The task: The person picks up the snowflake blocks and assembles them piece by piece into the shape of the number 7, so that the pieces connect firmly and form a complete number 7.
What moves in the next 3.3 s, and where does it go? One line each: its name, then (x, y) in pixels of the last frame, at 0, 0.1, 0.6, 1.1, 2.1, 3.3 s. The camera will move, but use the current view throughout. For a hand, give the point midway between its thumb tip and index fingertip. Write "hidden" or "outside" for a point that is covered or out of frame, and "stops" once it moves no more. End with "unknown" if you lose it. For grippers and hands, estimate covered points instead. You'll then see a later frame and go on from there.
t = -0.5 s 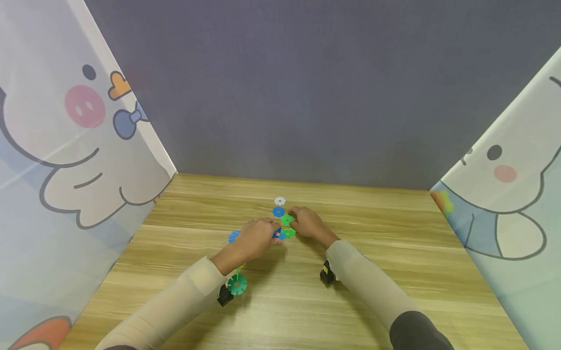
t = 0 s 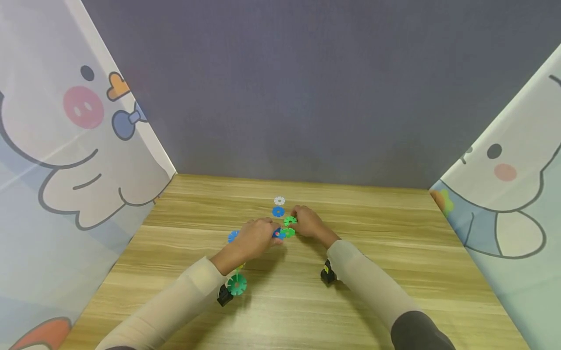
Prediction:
green snowflake block: (289, 221) (290, 221) (292, 222) (293, 224) (298, 228) (293, 227)

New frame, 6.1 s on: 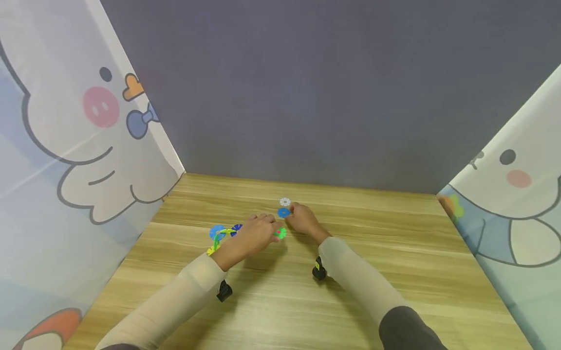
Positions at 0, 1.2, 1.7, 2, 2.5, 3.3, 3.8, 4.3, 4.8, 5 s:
blue snowflake block: (283, 212) (285, 214) (287, 216) (287, 220) (290, 228) (291, 229) (289, 228) (290, 224) (287, 228) (284, 230)
right hand: (286, 216) (284, 218) (287, 222) (286, 227) (289, 235) (289, 236) (288, 237) (285, 232) (283, 237) (284, 237)

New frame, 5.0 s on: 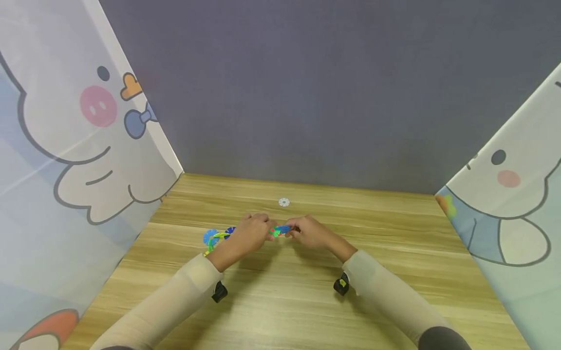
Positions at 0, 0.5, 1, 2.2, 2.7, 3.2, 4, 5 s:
white snowflake block: (284, 202) (284, 202) (284, 202) (283, 201) (288, 211) (292, 214) (292, 221) (294, 225)
right hand: (283, 237) (287, 222) (287, 217) (283, 210) (287, 216) (291, 218) (290, 226) (293, 229)

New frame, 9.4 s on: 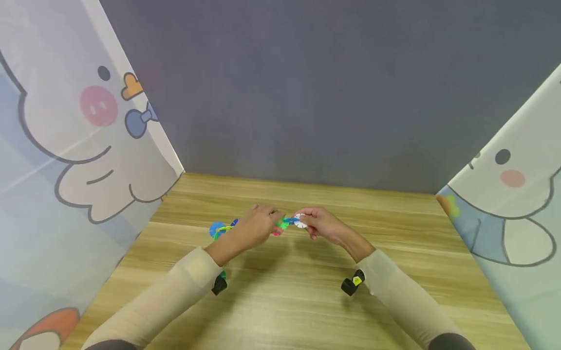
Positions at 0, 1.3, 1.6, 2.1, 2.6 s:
multicolored snowflake block assembly: (219, 229) (260, 195) (268, 193) (294, 201) (307, 214)
green snowflake block: (283, 224) (303, 215) (306, 224) (304, 250) (307, 261)
blue snowflake block: (292, 221) (314, 220) (315, 231) (308, 261) (310, 274)
white snowflake block: (300, 221) (321, 225) (321, 238) (310, 272) (308, 284)
left hand: (282, 225) (246, 197) (254, 194) (279, 198) (297, 210)
right hand: (295, 221) (319, 225) (318, 240) (310, 274) (310, 288)

